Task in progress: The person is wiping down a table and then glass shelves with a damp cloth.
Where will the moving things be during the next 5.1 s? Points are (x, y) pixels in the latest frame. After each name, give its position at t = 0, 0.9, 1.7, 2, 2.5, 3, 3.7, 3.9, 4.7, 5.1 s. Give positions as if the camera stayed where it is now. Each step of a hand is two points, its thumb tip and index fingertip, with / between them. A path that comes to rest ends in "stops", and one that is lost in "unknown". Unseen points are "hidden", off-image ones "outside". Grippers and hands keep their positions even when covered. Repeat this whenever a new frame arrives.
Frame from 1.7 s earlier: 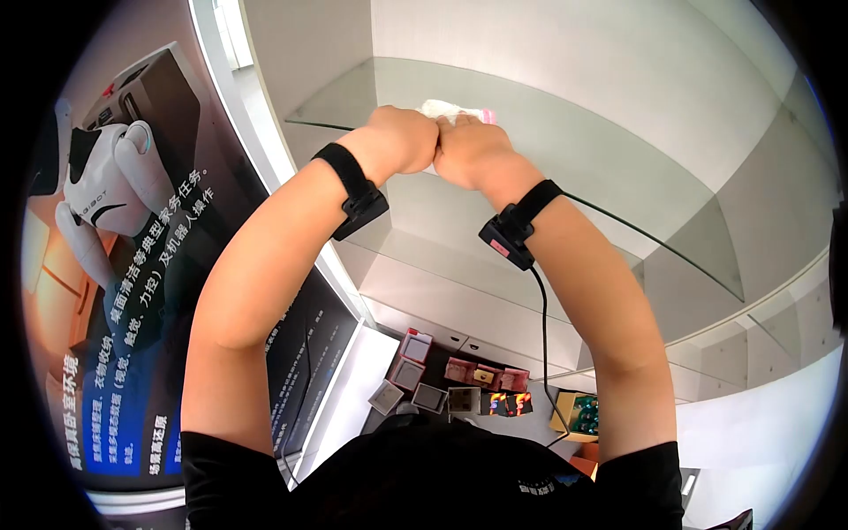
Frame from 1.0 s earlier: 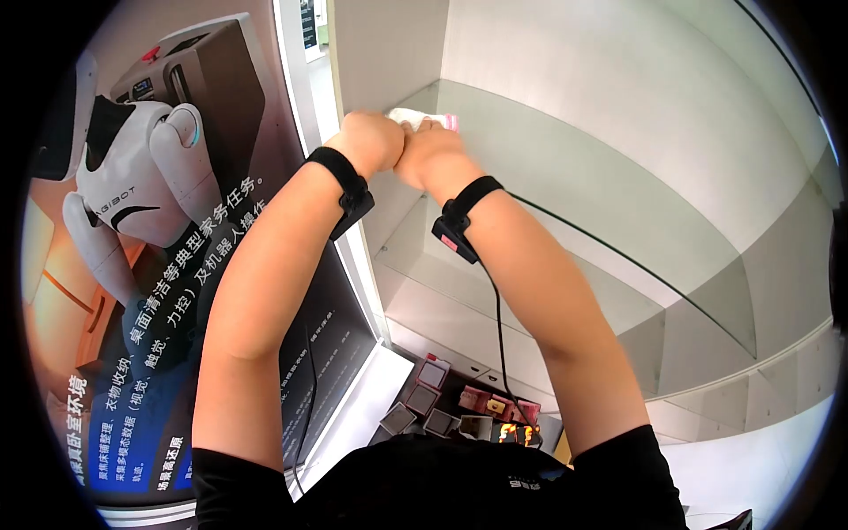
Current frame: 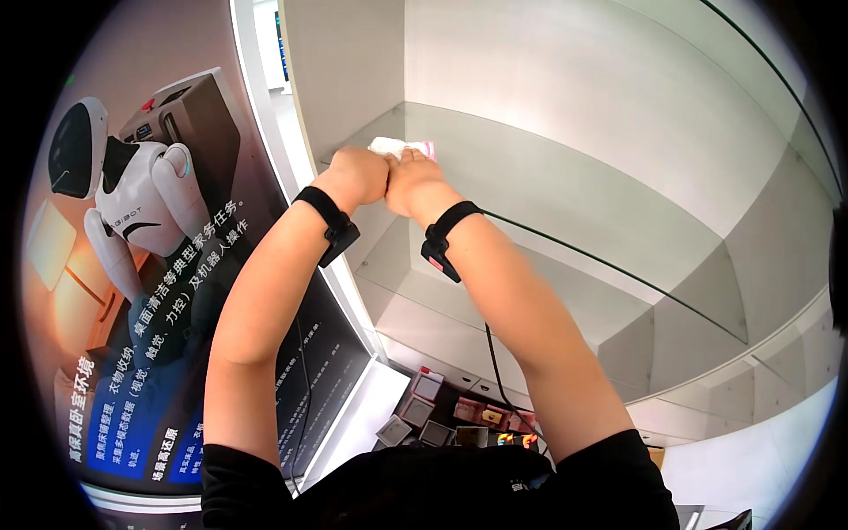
white and pink cloth: (401, 150) (526, 186) (590, 212) (578, 207) (499, 177) (408, 152) (358, 139) (359, 140) (436, 160) (504, 180)
left hand: (375, 174)/(370, 177) (501, 215)/(492, 217) (567, 245)/(560, 242) (552, 240)/(546, 236) (469, 210)/(464, 204) (381, 186)/(384, 165) (338, 169)/(340, 148) (338, 168)/(337, 149) (415, 191)/(411, 174) (481, 214)/(477, 200)
right hand: (395, 177)/(392, 151) (518, 216)/(513, 185) (580, 245)/(578, 213) (565, 240)/(567, 207) (483, 207)/(488, 176) (393, 180)/(398, 152) (347, 165)/(350, 140) (350, 166)/(351, 141) (432, 192)/(428, 164) (497, 213)/(494, 182)

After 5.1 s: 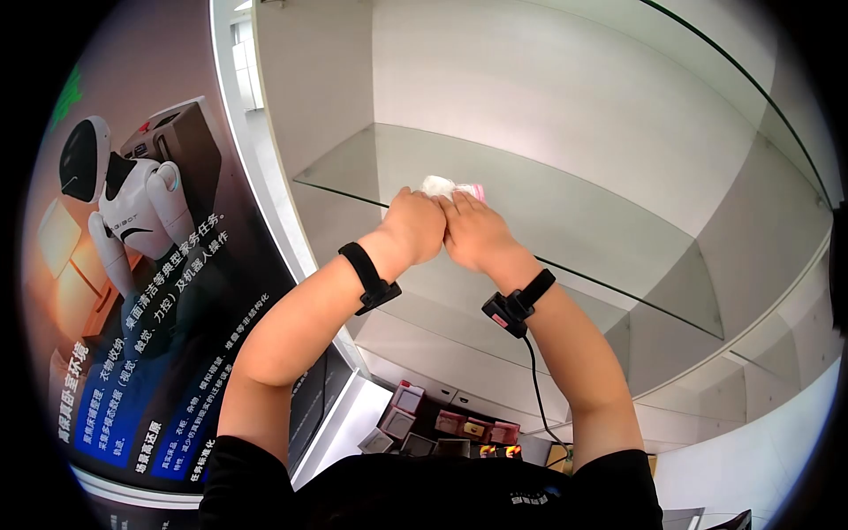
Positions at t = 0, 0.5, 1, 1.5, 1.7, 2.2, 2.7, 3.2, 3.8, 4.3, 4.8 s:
white and pink cloth: (452, 191) (525, 221) (540, 220) (505, 184) (478, 173) (401, 156) (364, 149) (383, 153) (521, 198) (575, 215) (554, 207)
left hand: (430, 223)/(427, 211) (516, 242)/(517, 219) (528, 232)/(537, 218) (491, 191)/(510, 178) (464, 180)/(481, 168) (392, 162)/(397, 161) (360, 151)/(365, 158) (394, 153)/(391, 159) (509, 203)/(528, 196) (573, 233)/(579, 229) (542, 213)/(555, 205)
right hand: (445, 222)/(443, 194) (542, 247)/(534, 222) (582, 252)/(582, 231) (584, 259)/(581, 242) (584, 258)/(581, 239) (585, 259)/(580, 240) (588, 259)/(583, 239) (584, 260)/(580, 243) (583, 262)/(581, 243) (585, 256)/(589, 217) (585, 255)/(586, 219)

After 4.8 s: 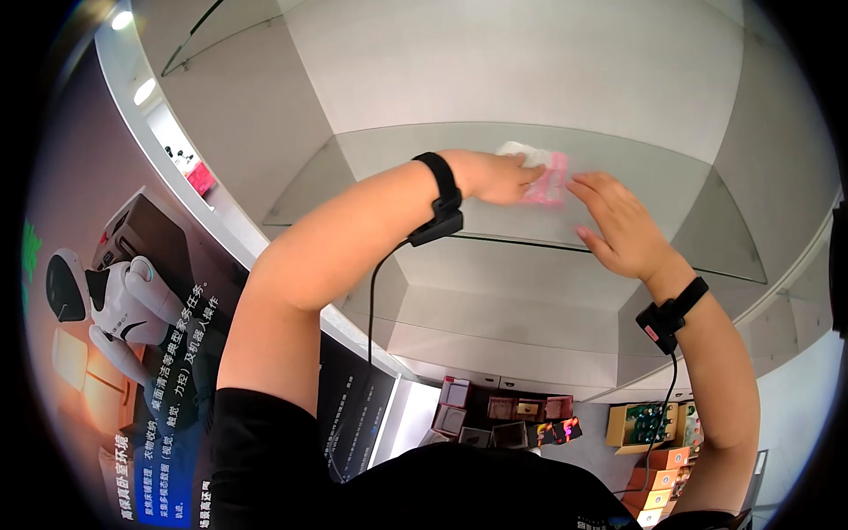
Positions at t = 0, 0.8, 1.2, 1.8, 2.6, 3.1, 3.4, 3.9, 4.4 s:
white and pink cloth: (538, 172) (353, 158) (324, 163) (348, 165) (477, 166) (509, 154) (492, 145) (395, 142) (330, 157)
left hand: (524, 184)/(540, 170) (349, 163)/(359, 149) (321, 166)/(327, 163) (347, 169)/(352, 159) (463, 174)/(476, 158) (499, 157)/(511, 145) (479, 150)/(491, 139) (392, 147)/(397, 135) (332, 159)/(327, 172)

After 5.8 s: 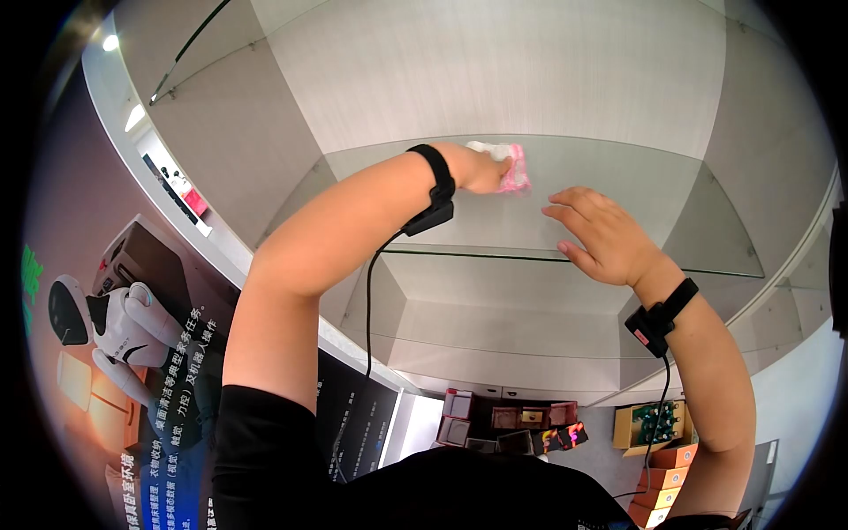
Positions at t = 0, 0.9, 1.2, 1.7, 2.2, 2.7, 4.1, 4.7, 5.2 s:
white and pink cloth: (505, 166) (395, 160) (352, 164) (324, 172) (371, 168) (470, 165) (440, 143) (342, 152) (348, 152)
left hand: (495, 174)/(512, 157) (395, 165)/(402, 156) (352, 165)/(352, 160) (324, 172)/(323, 177) (379, 169)/(387, 163) (458, 174)/(475, 159) (433, 148)/(440, 143) (341, 155)/(338, 159) (342, 149)/(345, 144)

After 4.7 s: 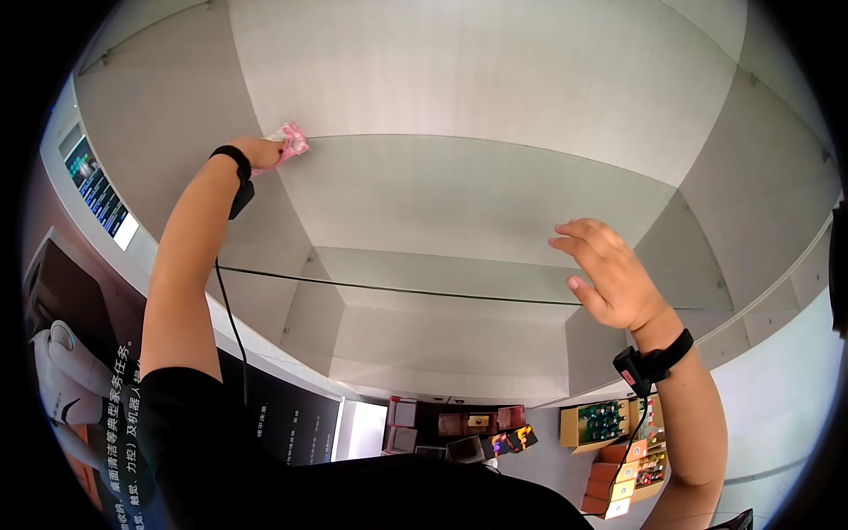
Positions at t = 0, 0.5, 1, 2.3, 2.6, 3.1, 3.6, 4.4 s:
white and pink cloth: (288, 143) (294, 142) (429, 143) (389, 141) (307, 141) (286, 143) (362, 139) (501, 174)
left hand: (286, 147)/(283, 151) (288, 139)/(293, 133) (434, 144)/(430, 163) (368, 147)/(395, 137) (314, 142)/(312, 145) (289, 143)/(283, 146) (351, 145)/(362, 149) (488, 183)/(507, 176)

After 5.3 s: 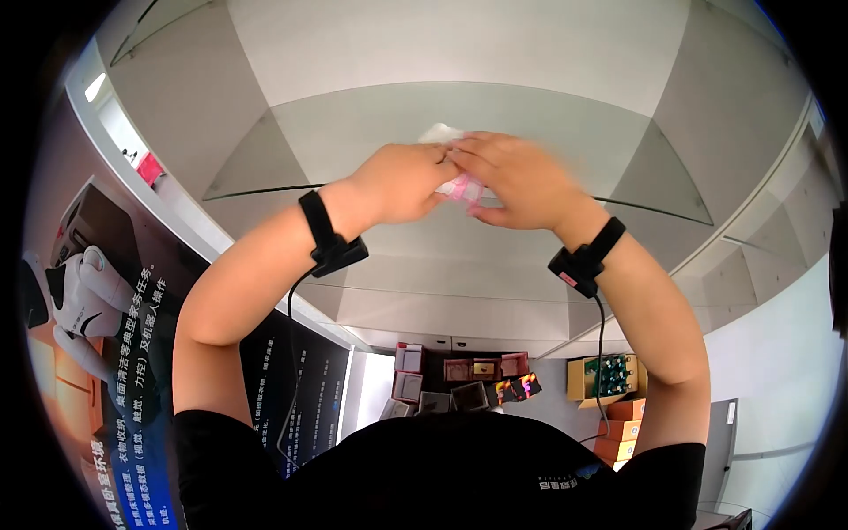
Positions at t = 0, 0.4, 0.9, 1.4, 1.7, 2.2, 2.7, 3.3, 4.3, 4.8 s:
white and pink cloth: (453, 159) (484, 176) (544, 264) (564, 274) (575, 276) (584, 288) (594, 278) (596, 260) (597, 241) (591, 218)
left hand: (434, 186)/(455, 167) (462, 227)/(472, 214) (528, 281)/(539, 275) (554, 292)/(565, 283) (563, 299)/(570, 286) (556, 309)/(568, 301) (569, 302)/(579, 291) (509, 300)/(500, 289) stops
right hand: (484, 190)/(466, 151) (493, 219)/(474, 199) (548, 281)/(544, 276) (575, 289)/(569, 281) (577, 289)/(576, 281) (577, 302)/(581, 288) (579, 290)/(587, 270) (586, 265)/(588, 246) (585, 257)/(589, 230) (579, 227)/(583, 206)

